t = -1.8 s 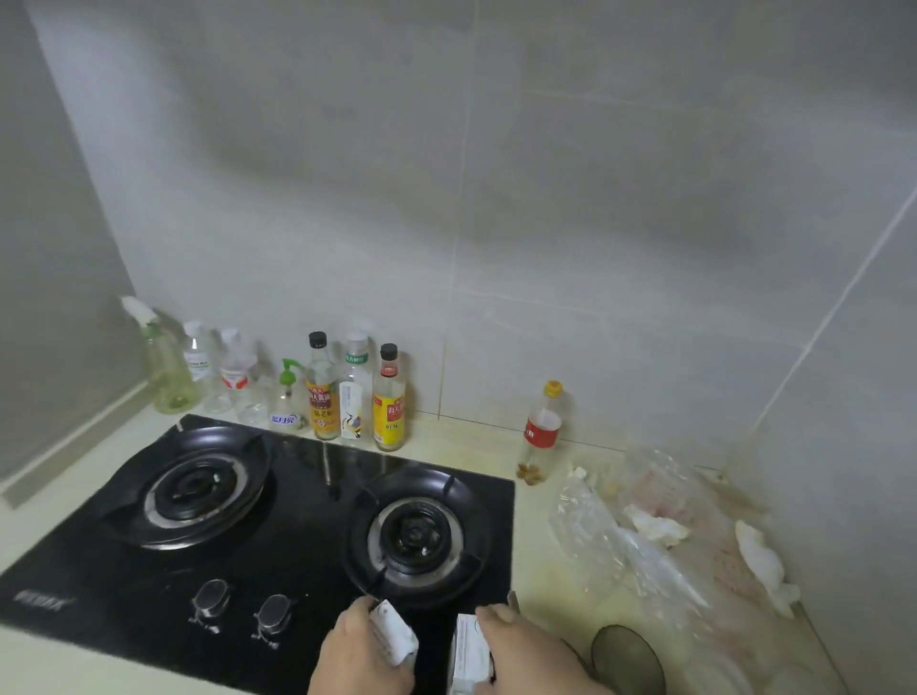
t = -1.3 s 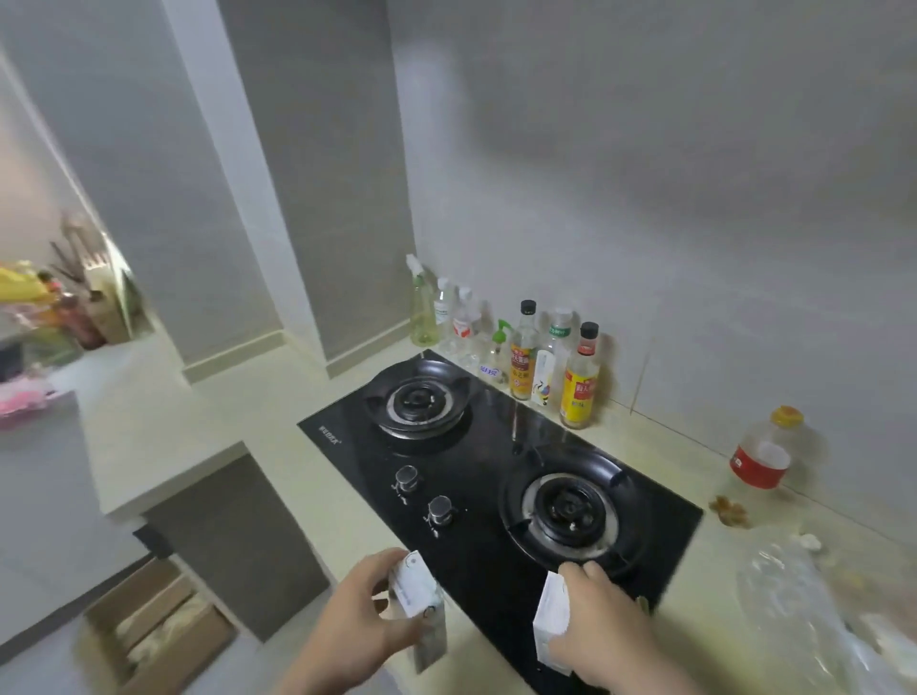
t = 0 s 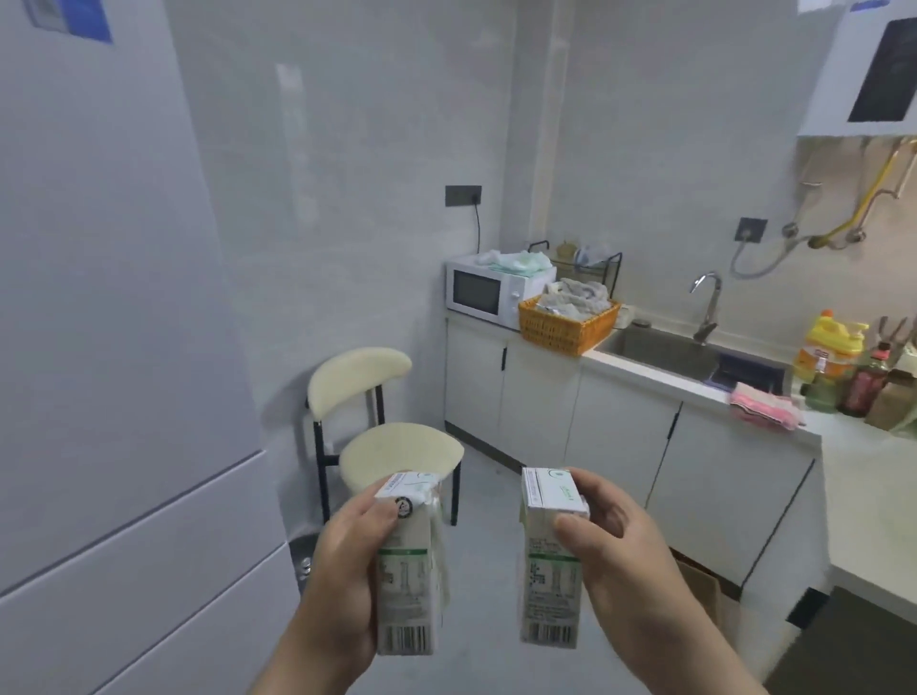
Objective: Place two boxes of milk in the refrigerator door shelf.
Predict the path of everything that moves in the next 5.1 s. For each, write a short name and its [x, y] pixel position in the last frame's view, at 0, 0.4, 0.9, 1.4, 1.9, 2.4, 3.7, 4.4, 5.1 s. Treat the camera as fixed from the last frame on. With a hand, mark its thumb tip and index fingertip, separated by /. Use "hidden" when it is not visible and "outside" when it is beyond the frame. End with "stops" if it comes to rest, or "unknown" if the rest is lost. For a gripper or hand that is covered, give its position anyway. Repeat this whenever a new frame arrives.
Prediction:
white and green milk carton: [410, 565] [217, 541] outside outside outside outside [127, 625] [257, 473] [376, 383]
white and green milk carton: [552, 557] [348, 494] [218, 422] [72, 407] outside [26, 412] [401, 423] [462, 393] [514, 344]
white refrigerator door: [115, 272] [115, 272] [115, 272] [115, 272] outside outside [248, 244] [345, 218] [371, 237]
left hand: [416, 517]/[445, 496] [228, 498]/[240, 477] outside outside outside outside [218, 580]/[92, 483] [290, 448]/[264, 389] [394, 352]/[355, 325]
right hand: [559, 549]/[542, 482] [325, 479]/[338, 435] [228, 416]/[179, 398] [53, 401]/[34, 381] outside outside/[0, 365] [415, 413]/[326, 351] [467, 386]/[427, 329] [508, 320]/[486, 292]

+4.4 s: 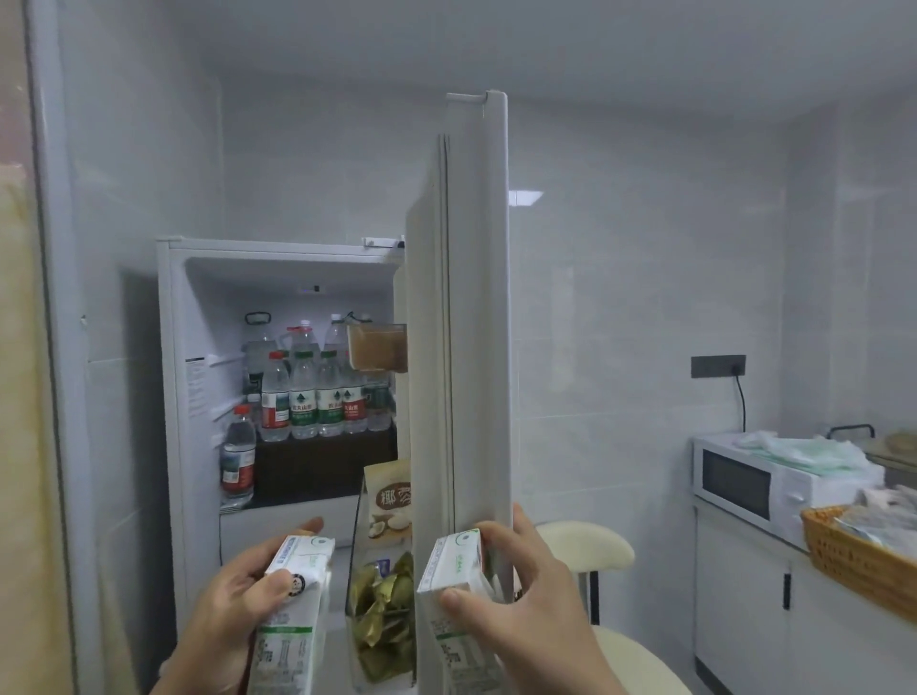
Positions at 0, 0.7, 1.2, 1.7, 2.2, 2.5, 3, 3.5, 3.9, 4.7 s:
white and green milk carton: [291, 619] [423, 575] [456, 539] [398, 468] [412, 452] [421, 458] [432, 474] [434, 484] [437, 488] [439, 501]
white and green milk carton: [461, 616] [608, 579] [617, 576] [493, 505] [458, 467] [457, 478] [458, 493] [454, 505] [457, 508] [461, 515]
white refrigerator door: [456, 423] [522, 426] [531, 415] stops
left hand: [312, 608]/[335, 553] [435, 551]/[433, 514] [459, 519]/[453, 485] [396, 458]/[405, 425] [411, 443]/[432, 425] [421, 449]/[436, 429] [430, 465]/[448, 448] [431, 476]/[447, 461] [433, 479]/[450, 465] [428, 487]/[449, 483]
right hand: [436, 609]/[449, 538] [575, 548]/[590, 506] [595, 576]/[609, 512] [487, 482]/[513, 442] [456, 454]/[482, 431] [459, 464]/[475, 449] [462, 487]/[470, 467] [452, 498]/[468, 483] [459, 499]/[463, 488] [466, 495]/[491, 475]

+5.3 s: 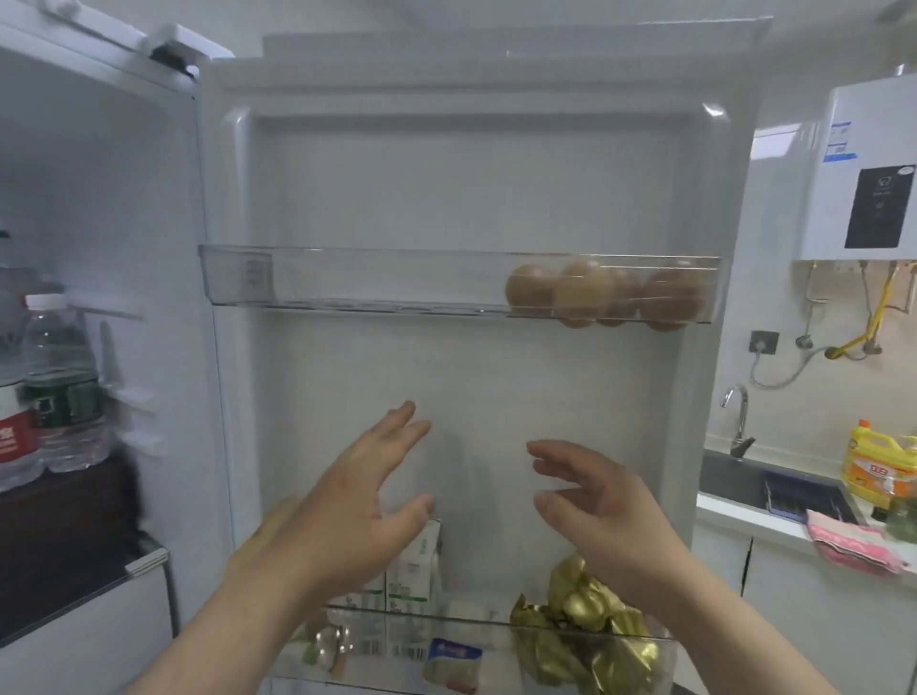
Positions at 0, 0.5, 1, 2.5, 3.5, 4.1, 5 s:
white refrigerator door: [473, 394] [473, 394] [502, 419] [323, 641] outside outside outside
left hand: [434, 491]/[437, 413] [625, 635]/[623, 634] [668, 664]/[596, 666] unknown
right hand: [531, 489]/[527, 447] [716, 427]/[735, 387] [706, 431]/[667, 411] unknown

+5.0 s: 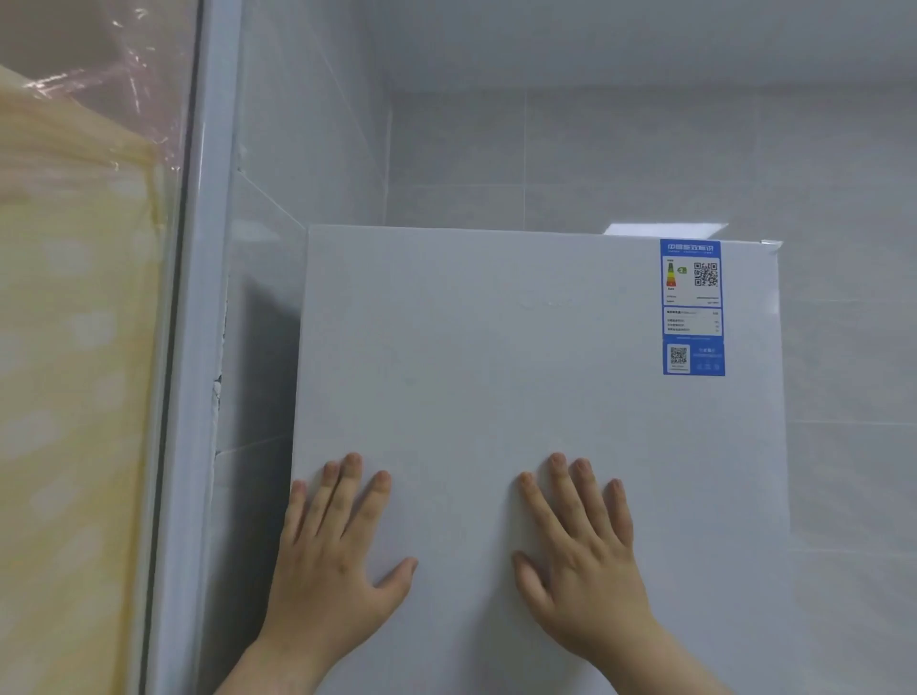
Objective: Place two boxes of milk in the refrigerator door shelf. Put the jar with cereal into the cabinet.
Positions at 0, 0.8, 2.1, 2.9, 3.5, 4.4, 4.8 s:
white refrigerator door: [545, 502] [497, 533] hidden hidden hidden hidden hidden
left hand: [404, 563]/[379, 476] outside/[513, 666] unknown
right hand: [522, 562]/[527, 476] [617, 686]/[592, 625] unknown

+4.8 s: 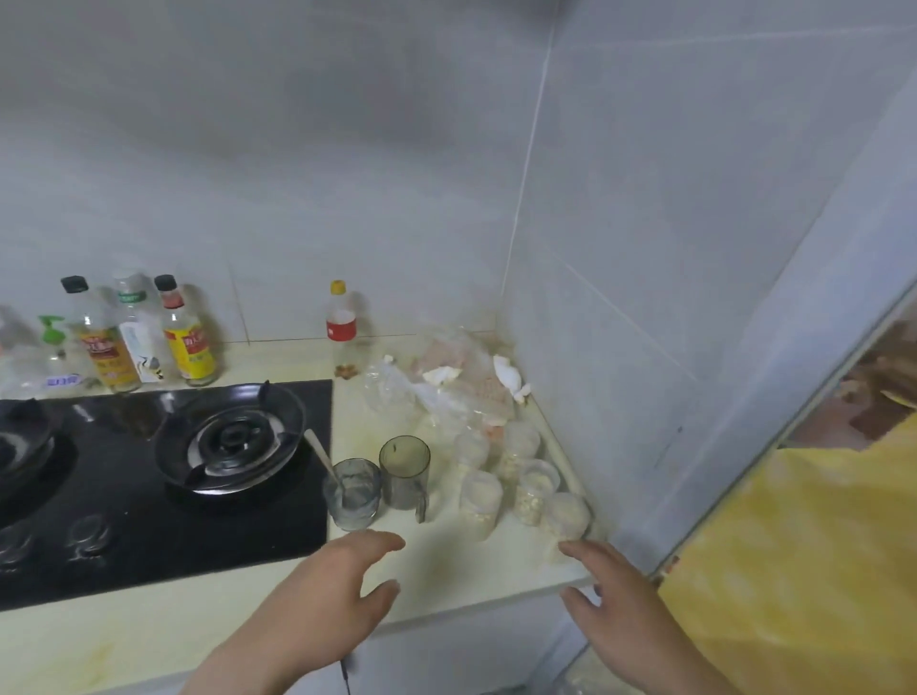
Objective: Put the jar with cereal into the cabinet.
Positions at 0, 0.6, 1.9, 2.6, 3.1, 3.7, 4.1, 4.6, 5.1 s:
clear jar of cereal: [480, 503] [485, 501] [433, 343] outside outside outside outside hidden hidden
clear jar of cereal: [563, 524] [563, 524] [552, 337] outside outside outside outside outside hidden
left hand: [405, 574]/[415, 527] [493, 505]/[483, 455] [465, 331]/[452, 282] outside outside outside unknown
right hand: [561, 583]/[553, 542] [572, 525]/[588, 492] [554, 338]/[554, 288] outside outside outside outside unknown

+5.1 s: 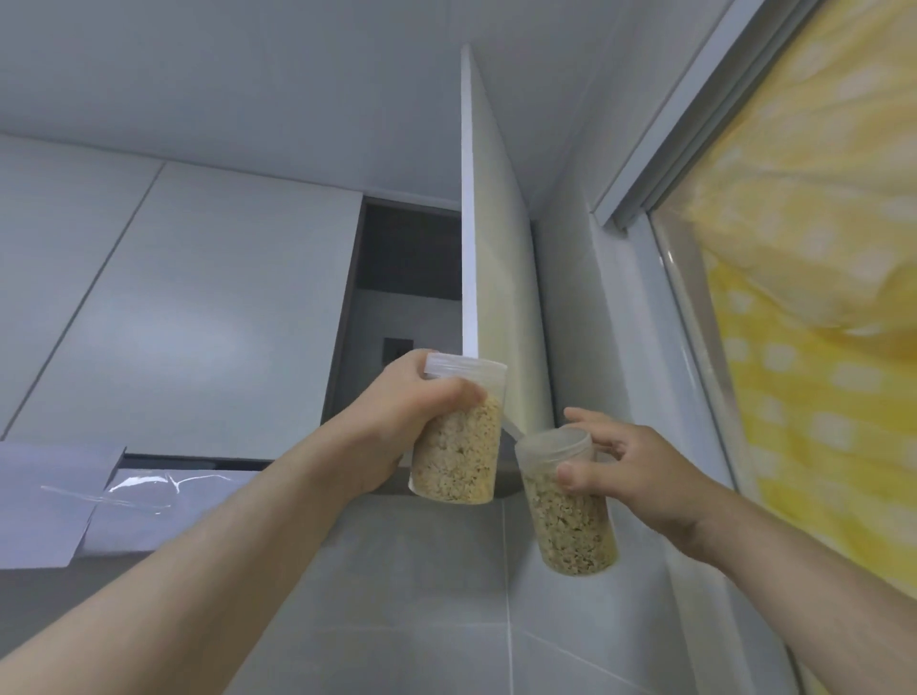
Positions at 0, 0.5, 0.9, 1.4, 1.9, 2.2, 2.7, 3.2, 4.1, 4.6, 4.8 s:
clear jar of cereal: [458, 430] [458, 401] [456, 428] [460, 454] [407, 483] [354, 492] [342, 422] [354, 422] stops
clear jar of cereal: [566, 502] [603, 484] [659, 454] [704, 458] [627, 528] [515, 517] [420, 446] [406, 423] [390, 429] stops
light gray cabinet door: [502, 287] [571, 268] [604, 269] [613, 283] stops
left hand: [490, 400]/[476, 371] [484, 367]/[470, 351] [477, 393]/[463, 383] [488, 417]/[467, 412] [428, 450]/[416, 449] [374, 467]/[358, 443] [360, 396]/[346, 382] [373, 400]/[362, 386] [362, 403]/[355, 391] [362, 406]/[355, 394] [360, 413]/[359, 380]
right hand: [549, 478]/[538, 450] [587, 474]/[565, 422] [637, 426]/[634, 403] [671, 418]/[675, 408] [601, 482]/[600, 479] [507, 477]/[515, 458] [416, 417]/[428, 406] [401, 397]/[414, 388] [392, 432]/[400, 389] [389, 437]/[400, 394] [396, 429]/[409, 395]

